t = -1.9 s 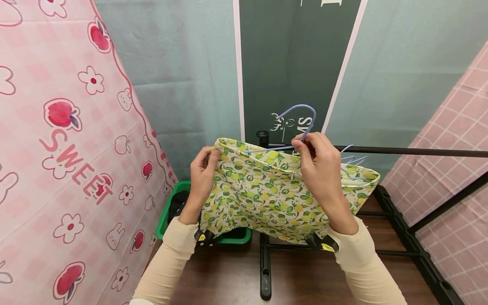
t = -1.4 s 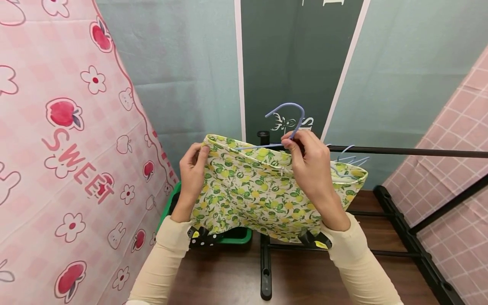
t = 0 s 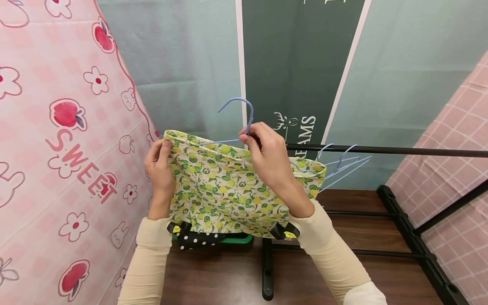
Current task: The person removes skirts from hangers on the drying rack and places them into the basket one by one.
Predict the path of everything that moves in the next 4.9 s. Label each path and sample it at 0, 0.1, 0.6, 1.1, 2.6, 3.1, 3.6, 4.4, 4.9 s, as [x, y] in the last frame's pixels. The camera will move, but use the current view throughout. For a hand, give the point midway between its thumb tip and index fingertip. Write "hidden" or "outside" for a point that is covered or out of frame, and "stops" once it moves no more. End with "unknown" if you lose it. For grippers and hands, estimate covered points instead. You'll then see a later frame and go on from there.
lemon-print skirt: [230, 188] [232, 187] [227, 189] [221, 189] [210, 193] [211, 193] [211, 192] [210, 191] [208, 196]
blue wire hanger: [244, 147] [245, 146] [239, 146] [232, 145] [217, 145] [219, 145] [219, 144] [220, 141] [227, 142]
left hand: [172, 141] [171, 140] [163, 140] [155, 141] [138, 147] [139, 147] [139, 147] [140, 144] [136, 144]
right hand: [245, 136] [246, 135] [240, 136] [233, 134] [217, 136] [221, 135] [223, 135] [222, 131] [235, 124]

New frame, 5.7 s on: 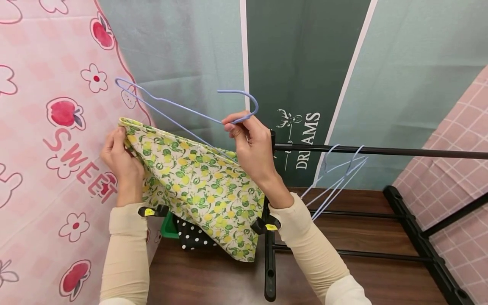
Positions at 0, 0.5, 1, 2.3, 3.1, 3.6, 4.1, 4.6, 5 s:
lemon-print skirt: [200, 186] [189, 182] [191, 170] [201, 212] [208, 222] [210, 228] [212, 229] stops
blue wire hanger: [221, 136] [212, 138] [215, 129] [216, 148] [203, 159] [201, 165] [208, 167] [213, 171] [219, 175]
left hand: [125, 126] [119, 118] [119, 106] [195, 145] [227, 164] [239, 174] [246, 181] [248, 184] [248, 189]
right hand: [229, 122] [221, 130] [229, 121] [231, 142] [224, 154] [223, 156] [224, 159] [228, 162] [231, 166]

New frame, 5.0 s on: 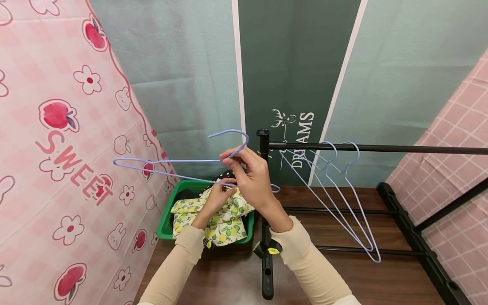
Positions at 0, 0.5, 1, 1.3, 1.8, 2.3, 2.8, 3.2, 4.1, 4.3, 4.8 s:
blue wire hanger: [215, 169] [228, 175] [239, 177] [243, 179] [248, 180] [261, 182] [269, 182] [280, 185] [298, 188] [304, 187] [317, 188]
left hand: [241, 185] [244, 184] [252, 180] [260, 178] [267, 177] [270, 179] stops
right hand: [227, 159] [239, 163] [248, 165] [252, 166] [258, 166] [270, 168] [278, 169] [286, 171] [305, 173] [310, 173] [324, 174]

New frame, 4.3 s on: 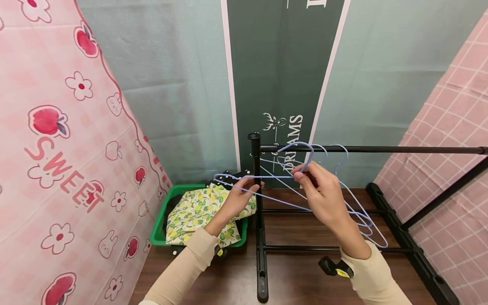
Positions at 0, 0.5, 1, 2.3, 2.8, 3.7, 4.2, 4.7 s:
blue wire hanger: [294, 189] [306, 189] [315, 190] [345, 191] [361, 192] [392, 197] [410, 202] [431, 207]
right hand: [300, 175] [313, 175] [323, 175] [354, 173] [372, 172] [404, 179] [423, 182] [444, 185]

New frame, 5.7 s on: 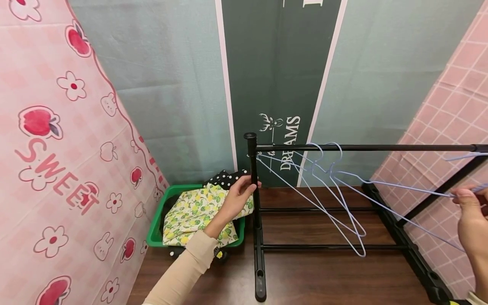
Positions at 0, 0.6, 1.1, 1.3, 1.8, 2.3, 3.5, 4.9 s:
blue wire hanger: [450, 212] [438, 210] [422, 204] [417, 200] [401, 196] [387, 191] [354, 191] [344, 196]
right hand: [475, 189] [453, 189] [444, 185] [438, 182] [421, 181] [400, 176] [365, 174] [355, 183]

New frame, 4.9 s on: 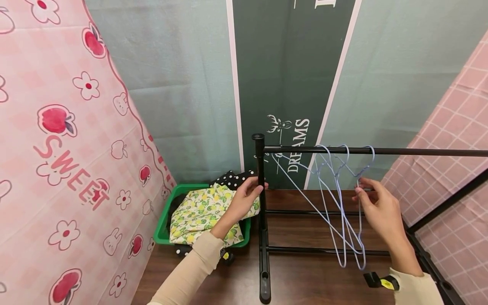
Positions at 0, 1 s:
right hand: [367, 186] [379, 190]

